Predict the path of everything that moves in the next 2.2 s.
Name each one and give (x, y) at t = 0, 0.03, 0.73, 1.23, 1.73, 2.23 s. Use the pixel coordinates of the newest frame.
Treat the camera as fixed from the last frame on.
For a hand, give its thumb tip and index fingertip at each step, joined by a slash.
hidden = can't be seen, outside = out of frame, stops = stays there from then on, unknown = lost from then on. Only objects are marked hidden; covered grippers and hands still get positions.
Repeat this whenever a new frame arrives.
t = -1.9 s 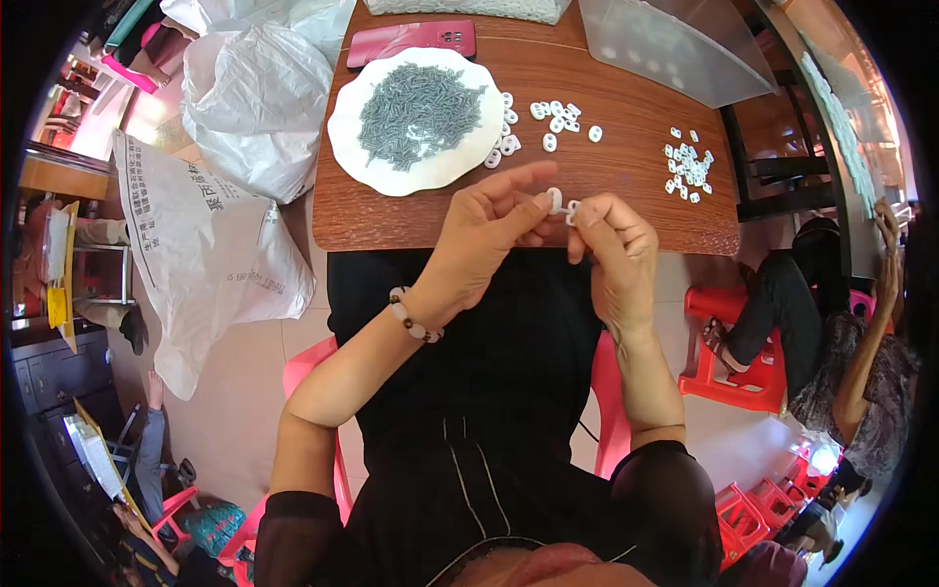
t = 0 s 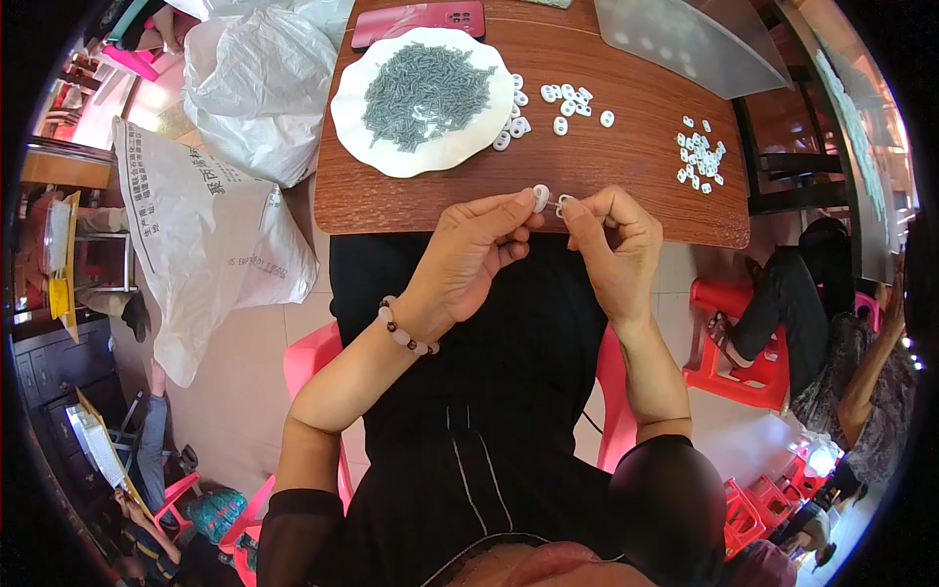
white oval plastic cord-lock shell: (540, 197) (540, 197) (540, 211) (549, 222) (552, 227) (558, 238)
left hand: (523, 195)/(543, 200) (524, 195)/(543, 200) (535, 212)/(540, 214) (538, 220)/(549, 228) (539, 226)/(556, 221) (540, 234)/(557, 252)
right hand: (568, 203)/(574, 224) (569, 203)/(574, 223) (548, 225)/(548, 215) (550, 242)/(518, 210) (546, 244)/(527, 206) (546, 255)/(535, 213)

